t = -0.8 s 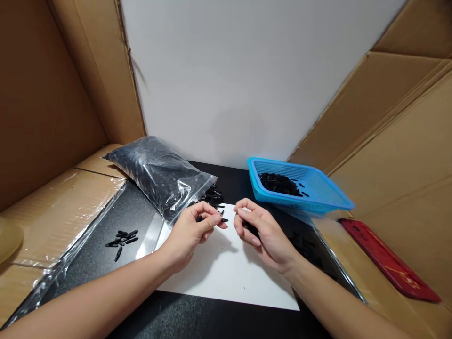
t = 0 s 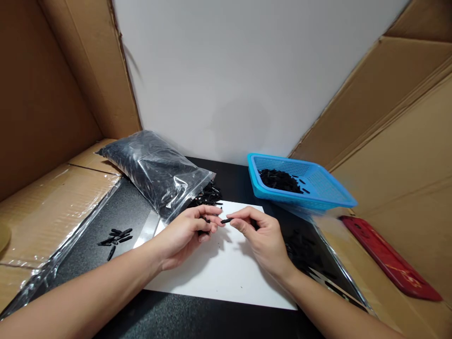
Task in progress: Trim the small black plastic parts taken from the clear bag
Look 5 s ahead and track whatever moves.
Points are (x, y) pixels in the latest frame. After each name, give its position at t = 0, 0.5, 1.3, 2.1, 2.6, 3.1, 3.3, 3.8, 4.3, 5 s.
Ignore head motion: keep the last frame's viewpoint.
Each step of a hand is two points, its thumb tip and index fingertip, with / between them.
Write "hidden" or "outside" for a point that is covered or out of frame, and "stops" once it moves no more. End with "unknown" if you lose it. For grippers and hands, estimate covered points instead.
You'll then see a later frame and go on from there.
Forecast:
left hand: (216, 226)/(222, 212) (217, 209)/(228, 220) (225, 213)/(220, 219) (218, 223)/(222, 221) (223, 217)/(227, 215) (224, 217)/(222, 215) (225, 217)/(220, 216) (220, 210)/(224, 213) (223, 210)/(216, 220) (226, 225)/(224, 222)
right hand: (228, 218)/(227, 221) (229, 217)/(231, 223) (230, 216)/(233, 215) (230, 219)/(227, 219) (232, 219)/(232, 221) (231, 215)/(233, 218) (228, 220)/(224, 221) (231, 216)/(231, 220) (236, 210)/(241, 220) (231, 214)/(229, 217)

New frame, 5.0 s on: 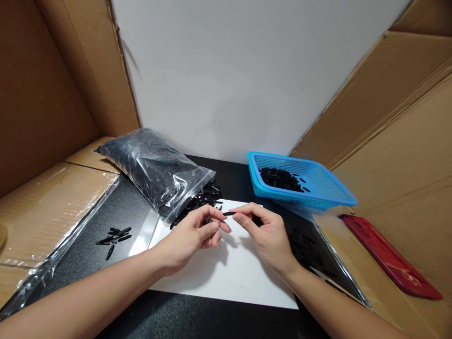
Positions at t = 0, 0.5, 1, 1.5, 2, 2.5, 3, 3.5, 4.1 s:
left hand: (226, 224)/(225, 221) (226, 213)/(219, 220) (224, 214)/(220, 213) (221, 216)/(221, 213) (221, 223)/(222, 224) (222, 217)/(229, 206) (214, 225)/(227, 208) (222, 214)/(218, 216) (224, 216)/(225, 207)
right hand: (232, 213)/(229, 216) (232, 214)/(231, 217) (247, 201)/(251, 217) (229, 218)/(223, 217) (232, 212)/(234, 219) (229, 213)/(228, 212) (228, 215)/(223, 216) (230, 211)/(230, 219) (228, 215)/(224, 213)

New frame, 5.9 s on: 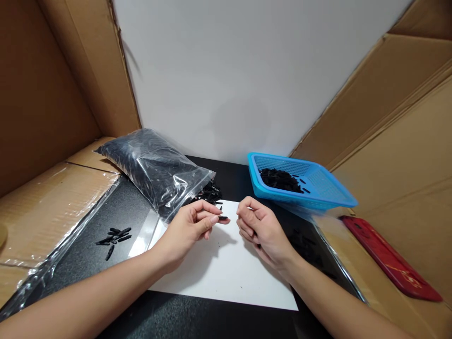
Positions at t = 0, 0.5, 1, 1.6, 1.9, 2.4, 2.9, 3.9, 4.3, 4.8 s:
small black plastic part: hidden hidden (222, 228) (223, 222) (225, 218) (229, 216) (230, 216) hidden hidden hidden
small black plastic part: hidden hidden hidden hidden hidden hidden (213, 222) (224, 221) (226, 219) (227, 220)
left hand: (222, 215)/(220, 216) (206, 233)/(219, 211) (226, 216)/(219, 224) (224, 219)/(219, 218) (206, 231)/(219, 211) (224, 219)/(224, 223) (226, 224)/(221, 214) (220, 211)/(217, 211) (210, 219)/(215, 203) (210, 227)/(216, 213)
right hand: (238, 206)/(242, 217) (231, 216)/(226, 216) (234, 211)/(236, 219) (226, 221)/(221, 221) (231, 217)/(226, 216) (234, 211)/(233, 218) (234, 210)/(237, 223) (227, 221)/(223, 219) (228, 216)/(228, 224) (229, 217)/(229, 224)

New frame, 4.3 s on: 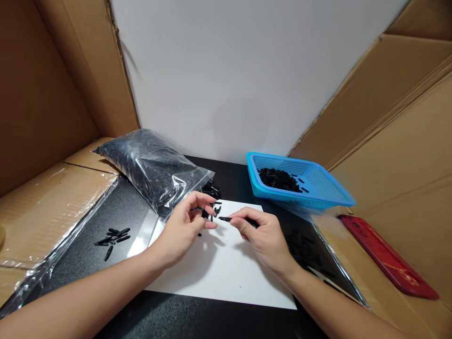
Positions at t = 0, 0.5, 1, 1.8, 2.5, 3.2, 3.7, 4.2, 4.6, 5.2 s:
handful of black plastic parts: (252, 223) (253, 223) (283, 166) hidden hidden hidden hidden hidden hidden hidden
left hand: (209, 219)/(214, 203) (209, 227)/(215, 213) (223, 218)/(228, 205) unknown
right hand: (227, 216)/(226, 224) (228, 216)/(228, 224) (276, 155)/(276, 162) unknown

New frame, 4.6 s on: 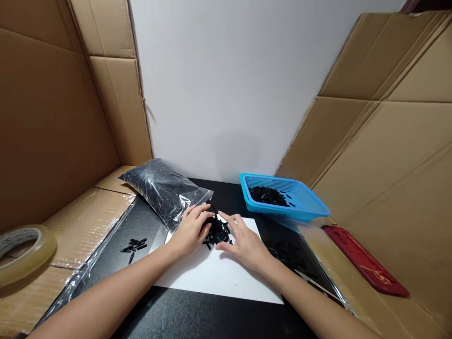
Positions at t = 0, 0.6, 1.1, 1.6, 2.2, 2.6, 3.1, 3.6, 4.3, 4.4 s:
handful of black plastic parts: (218, 231) (211, 228) (196, 231) (196, 227) (195, 229) (195, 226) stops
left hand: (208, 223)/(215, 218) (199, 205)/(211, 221) (201, 215)/(206, 223) (201, 214)/(209, 218) (201, 214)/(205, 221) (205, 210)/(205, 216) (206, 207)/(209, 215) (205, 207)/(205, 223) (202, 206)/(207, 222) (199, 207)/(207, 220)
right hand: (216, 240)/(217, 218) (210, 215)/(206, 215) (206, 227)/(192, 224) (207, 225)/(202, 228) (208, 215)/(207, 216) (212, 212)/(211, 212) (214, 210)/(213, 213) (213, 209)/(218, 210) (212, 210)/(212, 211) (212, 209)/(213, 210)

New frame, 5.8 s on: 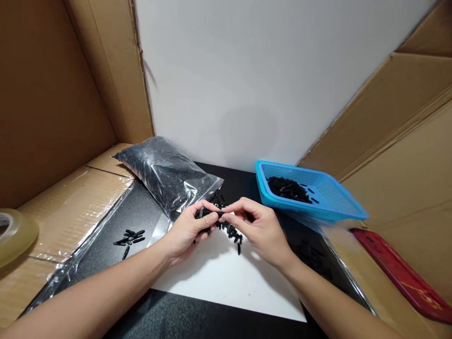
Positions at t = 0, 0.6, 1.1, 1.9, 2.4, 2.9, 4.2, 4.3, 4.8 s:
left hand: (223, 211)/(215, 213) (222, 214)/(218, 211) (221, 208)/(215, 210) (220, 206)/(215, 218) (220, 207)/(215, 218) (213, 209)/(220, 212) (216, 202)/(212, 213) stops
right hand: (222, 214)/(223, 214) (229, 208)/(229, 211) (233, 201)/(237, 211) (226, 209)/(224, 213) (226, 211)/(220, 207) (227, 206)/(223, 209) (226, 209)/(225, 213) (226, 208)/(226, 213) (227, 206)/(233, 216)

